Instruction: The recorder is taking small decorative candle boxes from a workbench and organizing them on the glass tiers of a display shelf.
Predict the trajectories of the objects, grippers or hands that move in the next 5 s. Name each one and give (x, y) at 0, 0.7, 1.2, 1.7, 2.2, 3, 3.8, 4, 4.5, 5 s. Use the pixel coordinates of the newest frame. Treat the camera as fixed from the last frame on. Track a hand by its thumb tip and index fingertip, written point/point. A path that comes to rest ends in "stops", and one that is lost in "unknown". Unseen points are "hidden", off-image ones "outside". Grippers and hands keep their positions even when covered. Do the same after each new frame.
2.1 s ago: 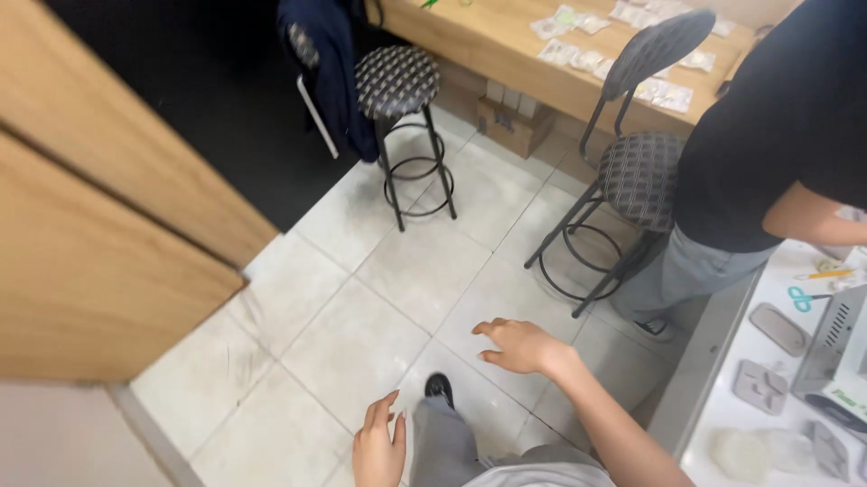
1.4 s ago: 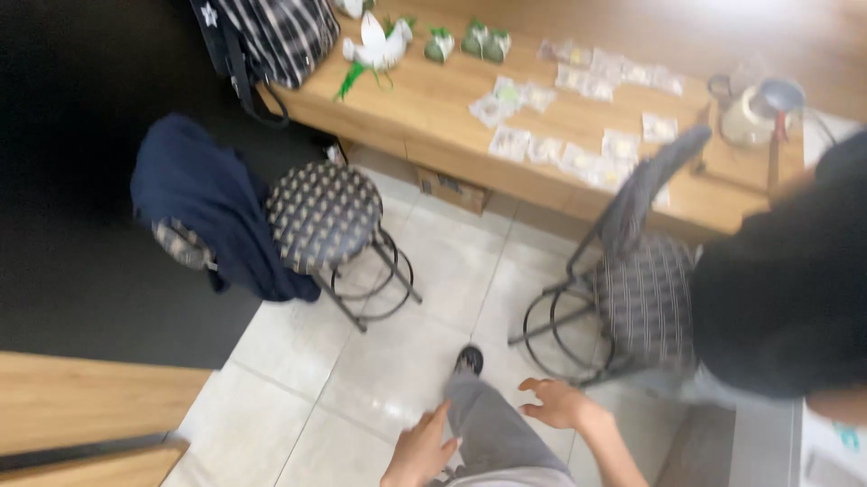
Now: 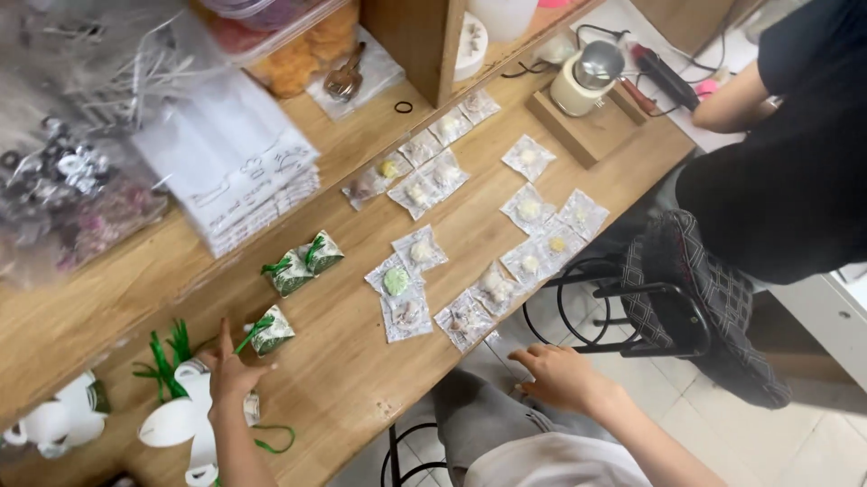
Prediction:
green leaf-print gift box with ribbon: (270, 330) (381, 352) outside outside outside outside outside outside outside outside
left hand: (277, 365)/(216, 319) (380, 373)/(352, 349) outside outside outside outside outside outside outside outside
right hand: (522, 390)/(514, 359) (574, 402)/(569, 367) outside outside outside outside outside outside outside outside

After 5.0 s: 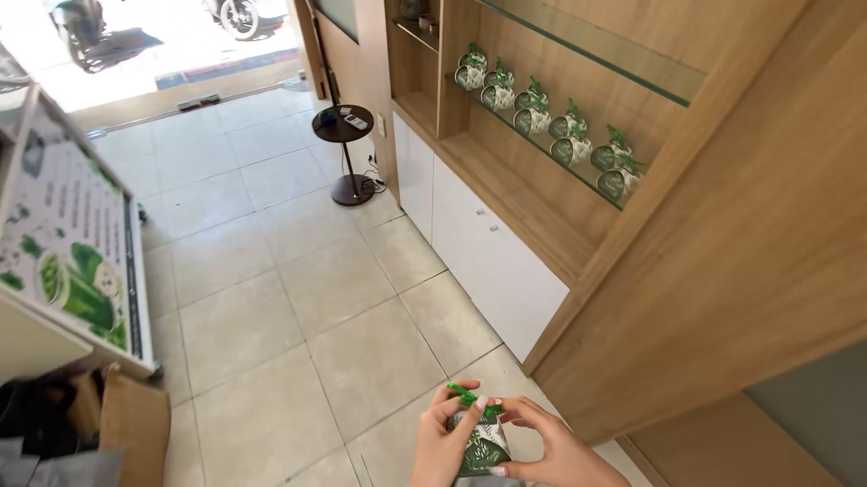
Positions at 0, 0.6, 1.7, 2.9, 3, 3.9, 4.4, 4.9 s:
green leaf-print gift box with ribbon: (480, 444) (458, 213) outside outside outside outside stops
left hand: (482, 405)/(488, 404) (456, 213)/(457, 202) outside outside outside outside outside outside
right hand: (496, 471)/(484, 401) (465, 209)/(459, 188) outside outside outside outside outside outside

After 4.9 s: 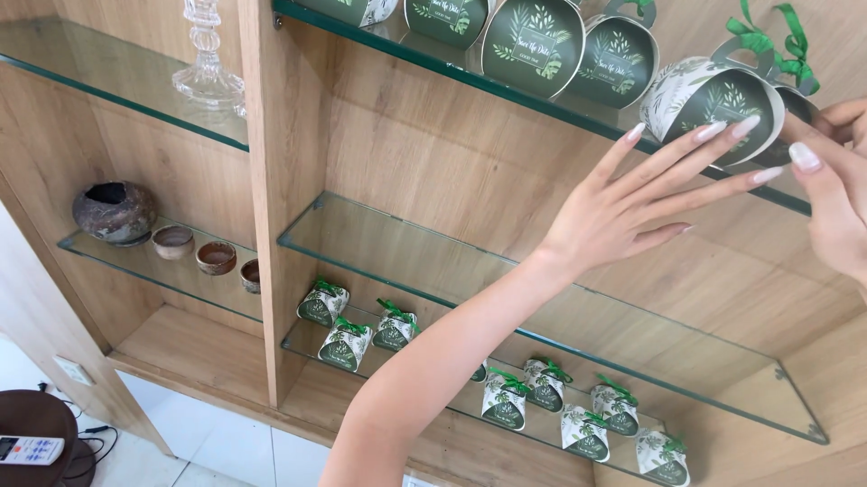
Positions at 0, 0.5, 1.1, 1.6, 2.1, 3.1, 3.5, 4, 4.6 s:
green leaf-print gift box with ribbon: (788, 122) (788, 122) (788, 122) (787, 132) (782, 127) (781, 128) (761, 128) (763, 128) (778, 131)
left hand: (669, 224)/(745, 194) (712, 187)/(685, 95) (682, 181)/(651, 82) (677, 182)/(653, 86) (663, 185)/(649, 91) (653, 187)/(648, 92) (653, 186)/(646, 92) (653, 188)/(645, 93) (642, 271)/(635, 200)
right hand: (805, 154)/(773, 114) (789, 148)/(828, 89) (748, 191)/(775, 122) (813, 141)/(828, 124) (773, 147)/(810, 95) (805, 157)/(813, 101) (779, 153)/(808, 160) (787, 153)/(804, 162) (843, 168)/outside

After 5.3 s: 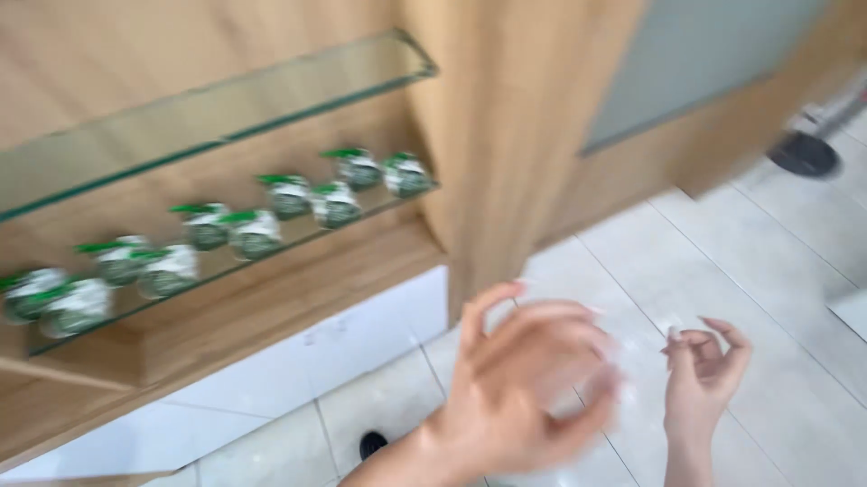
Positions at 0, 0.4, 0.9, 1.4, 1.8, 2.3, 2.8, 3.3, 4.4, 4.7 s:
left hand: (591, 378)/(598, 358) outside unknown
right hand: (667, 338)/(700, 326) outside outside outside outside outside outside outside outside outside

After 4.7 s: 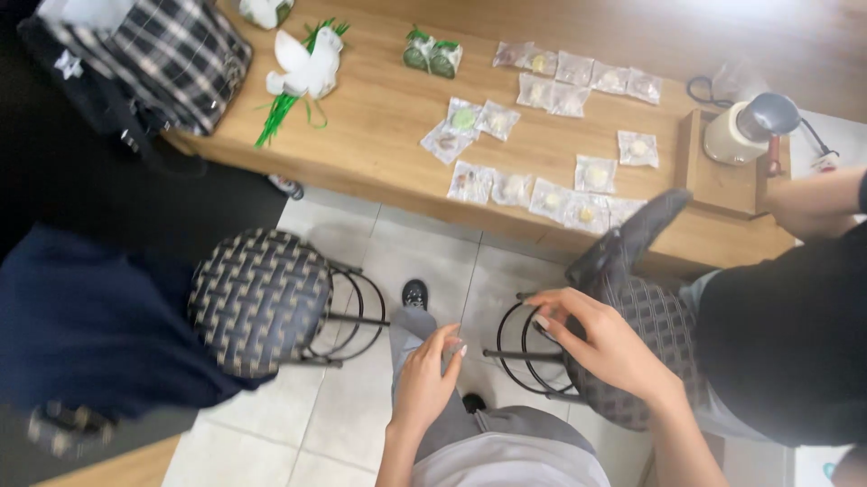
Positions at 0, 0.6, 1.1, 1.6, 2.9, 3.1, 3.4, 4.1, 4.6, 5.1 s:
green leaf-print gift box with ribbon: (444, 58) (444, 58) (439, 63) (451, 51) (509, 154) (526, 173) (584, 215) outside outside outside
clear sachet with brownish candle: (444, 142) (444, 142) (444, 142) (443, 143) (435, 173) (439, 161) (439, 161) hidden hidden hidden
left hand: (460, 352)/(456, 329) (407, 93)/(404, 73) (424, 125)/(419, 115) (447, 170)/(448, 142) (421, 186)/(414, 190) (427, 170)/(411, 166) (545, 207)/(586, 161) outside outside outside
right hand: (544, 325)/(533, 300) (462, 92)/(466, 78) (443, 69)/(450, 57) (462, 47)/(467, 43) (524, 162)/(530, 165) (534, 188)/(541, 190) (590, 237)/(600, 237) outside outside outside

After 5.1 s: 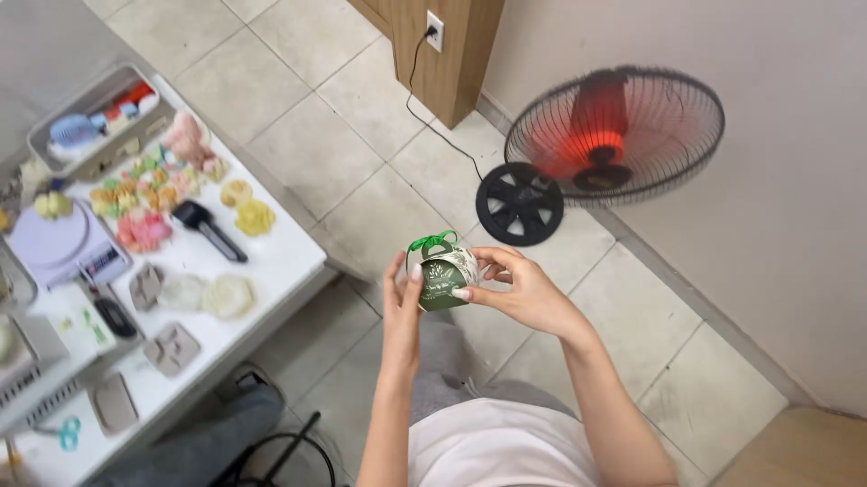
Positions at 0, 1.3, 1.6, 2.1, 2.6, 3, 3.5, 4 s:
green leaf-print gift box with ribbon: (440, 275) outside outside outside outside outside outside outside
left hand: (418, 278)/(408, 257) outside outside outside outside outside outside outside
right hand: (465, 299)/(466, 258) outside outside outside outside outside outside outside

